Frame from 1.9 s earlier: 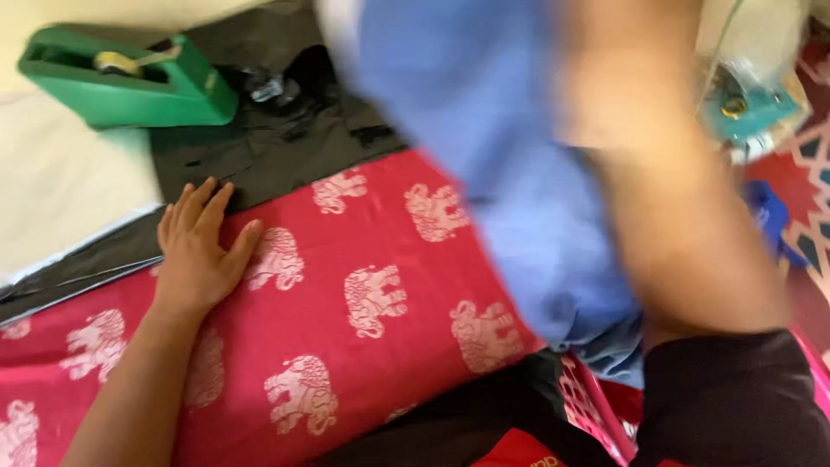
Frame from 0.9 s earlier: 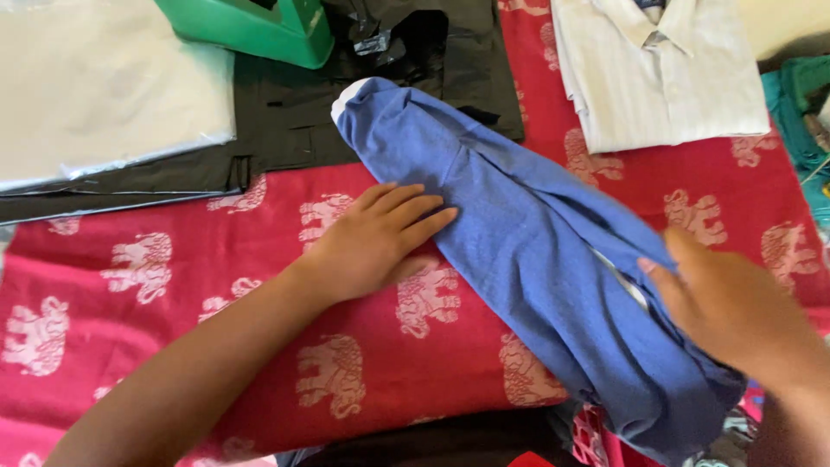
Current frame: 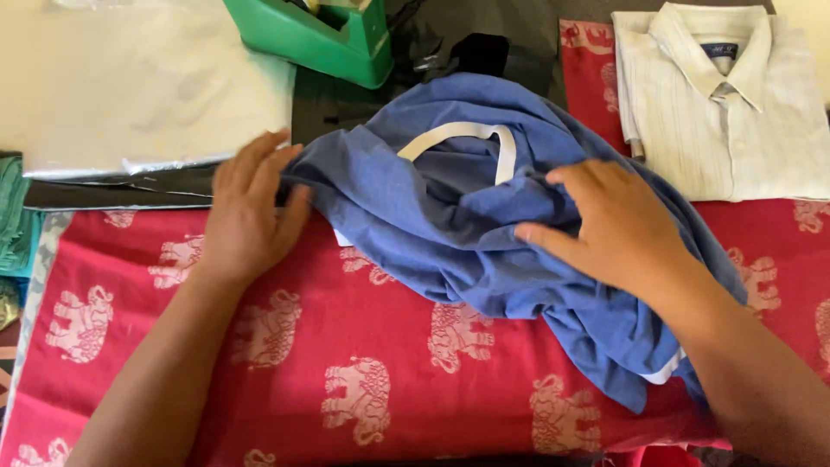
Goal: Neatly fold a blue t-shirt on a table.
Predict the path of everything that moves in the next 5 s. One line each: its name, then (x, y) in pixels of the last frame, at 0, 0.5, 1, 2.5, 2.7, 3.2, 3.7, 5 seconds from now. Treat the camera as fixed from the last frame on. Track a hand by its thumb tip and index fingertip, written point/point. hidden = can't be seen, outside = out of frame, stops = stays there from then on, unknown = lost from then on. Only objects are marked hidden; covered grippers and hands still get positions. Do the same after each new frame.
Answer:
blue t-shirt with white trim: (506, 221) (498, 240) (472, 243) (442, 214) (448, 217) (434, 212) (455, 204) (448, 213)
left hand: (307, 198)/(301, 150) (244, 196)/(257, 196) (314, 192)/(304, 182) (352, 254)/(366, 246) (204, 192)/(208, 185) (387, 324)/(390, 218) (256, 198)/(255, 160) (400, 254)/(408, 198)
right hand: (524, 223)/(553, 174) (595, 257)/(592, 263) (556, 195)/(608, 154) (640, 157)/(655, 152) (691, 140)/(703, 133) (481, 339)/(474, 310) (684, 169)/(678, 159) (499, 285)/(495, 262)

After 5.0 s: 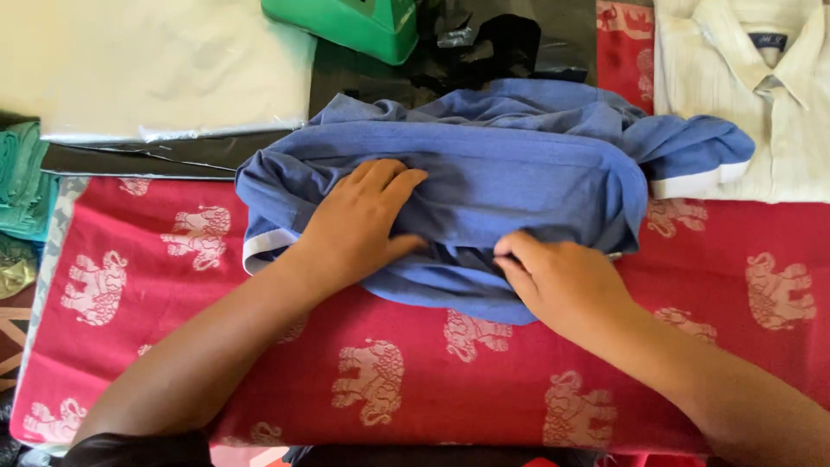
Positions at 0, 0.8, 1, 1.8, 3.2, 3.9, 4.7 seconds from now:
blue t-shirt with white trim: (460, 195) (454, 172) (439, 171) (448, 202) (512, 164) (520, 245) (459, 273)
left hand: (409, 234)/(421, 176) (396, 151)/(397, 136) (378, 146)/(369, 116) (367, 133)/(346, 147) (408, 194)/(421, 164) (340, 91)/(356, 82) (282, 367)/(303, 343)
right hand: (509, 271)/(506, 249) (497, 166)/(508, 136) (481, 146)/(479, 135) (573, 237)/(576, 240) (752, 20)/outside (734, 106)/(729, 97) (594, 393)/(597, 366)

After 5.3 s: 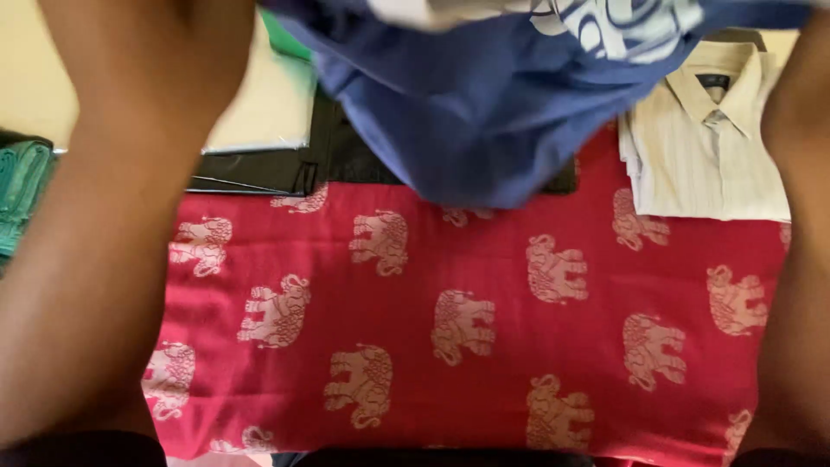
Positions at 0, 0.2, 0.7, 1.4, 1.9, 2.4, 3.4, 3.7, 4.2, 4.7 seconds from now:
blue t-shirt with white trim: (480, 78) (478, 106) (467, 133) (470, 127) (481, 140) (478, 140) (472, 141) (477, 134) stops
left hand: (243, 4)/(241, 10) (329, 157)/(339, 120) (377, 295)/(397, 262) (326, 141)/(332, 131) (369, 173)/(366, 198) (369, 170)/(360, 202) (395, 204)/(402, 196) (409, 200)/(404, 191) (310, 164)/(317, 162) (406, 217)/(400, 205)
right hand: (801, 49)/(780, 65) (654, 182)/(658, 175) (435, 356)/(428, 268) (522, 233)/(518, 225) (389, 267)/(405, 218) (456, 216)/(446, 214) (430, 224)/(418, 204) (437, 210)/(435, 207) (457, 194)/(453, 172) (445, 198)/(437, 201)

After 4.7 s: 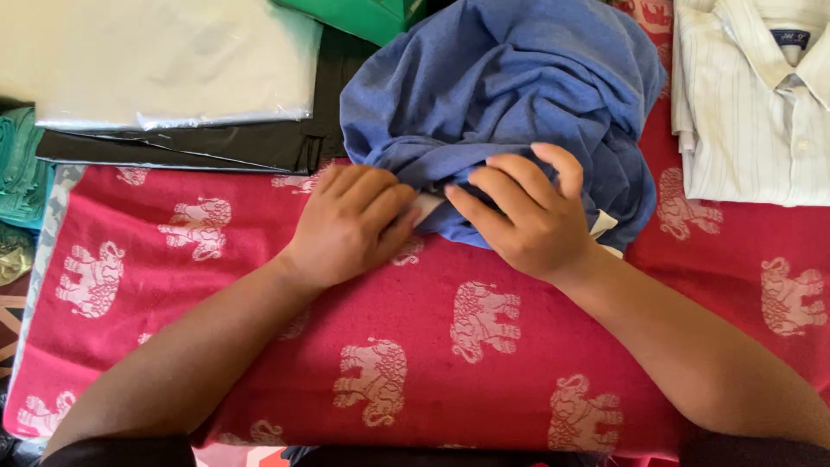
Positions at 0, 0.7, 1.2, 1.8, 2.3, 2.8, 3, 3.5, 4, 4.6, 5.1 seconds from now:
blue t-shirt with white trim: (503, 117) (513, 126) (479, 135) (436, 111) (432, 122) (433, 138) (428, 135) (427, 122) (417, 134) (408, 138) (418, 139)
left hand: (420, 206)/(414, 193) (410, 225)/(398, 149) (153, 129)/(161, 118) (509, 234)/(508, 192) (451, 212)/(444, 221) (453, 172)/(453, 165) (449, 175)/(458, 141) (459, 188)/(453, 157) (470, 164)/(485, 168) (462, 161)/(465, 107) (502, 194)/(505, 175)
right hand: (464, 188)/(455, 190) (488, 194)/(485, 187) (598, 142)/(610, 119) (551, 149)/(589, 143) (658, 125)/(676, 124) (560, 178)/(554, 164) (520, 218)/(504, 206) (508, 192)/(549, 113) (513, 186)/(505, 176) (520, 257)/(517, 255) (532, 201)/(506, 183)

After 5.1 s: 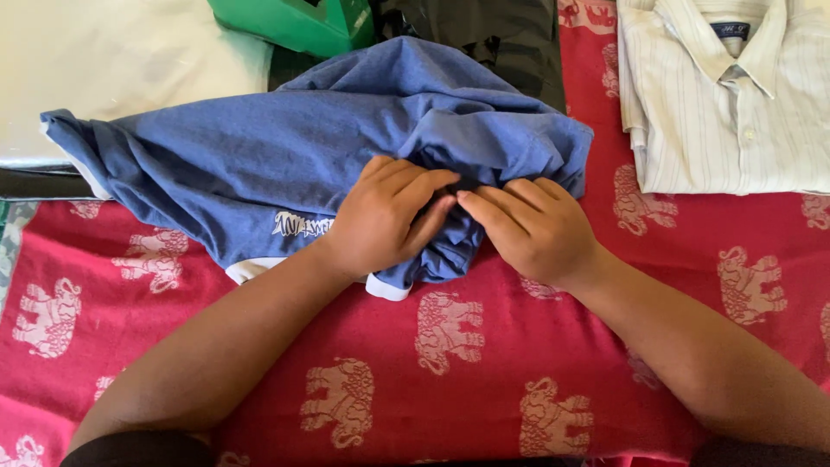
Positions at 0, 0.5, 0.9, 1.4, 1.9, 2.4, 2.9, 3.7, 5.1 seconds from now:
left hand: (453, 202)/(455, 182) (448, 219)/(451, 174) (471, 204)/(448, 190) (455, 197)/(452, 192) (412, 166)/(423, 174) (453, 224)/(450, 217) (451, 209)/(466, 151) (465, 228)/(476, 229) (461, 195)/(455, 208)
right hand: (483, 206)/(456, 190) (475, 198)/(484, 178) (534, 163)/(528, 163) (494, 200)/(481, 189) (485, 189)/(493, 163) (501, 182)/(507, 176) (508, 195)/(495, 200) (495, 202)/(499, 195) (495, 194)/(487, 178)

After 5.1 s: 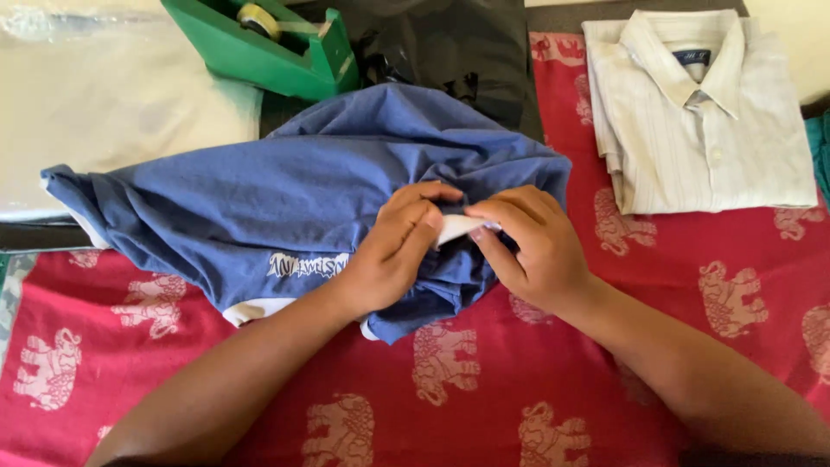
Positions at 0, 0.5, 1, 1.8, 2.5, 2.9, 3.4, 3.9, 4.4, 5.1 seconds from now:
blue t-shirt with white trim: (350, 192) (358, 193) (369, 187) (346, 191) (367, 219) (380, 320) (370, 308) (400, 220) (415, 226) (406, 274)
left hand: (446, 230)/(442, 242) (393, 209)/(383, 179) (390, 201)/(387, 201) (363, 255)/(374, 226) (337, 351)/(371, 300) (161, 291)/(162, 317) (201, 248)/(219, 249) (179, 172)/(133, 162) (245, 330)/(211, 342) (148, 349)/(64, 325)
right hand: (478, 227)/(470, 213) (535, 191)/(537, 176) (530, 215)/(531, 200) (486, 250)/(486, 252) (531, 199)/(541, 174) (477, 208)/(484, 185) (455, 190)/(458, 175) (627, 143)/(646, 131) (586, 330)/(628, 328) (683, 297)/(680, 265)

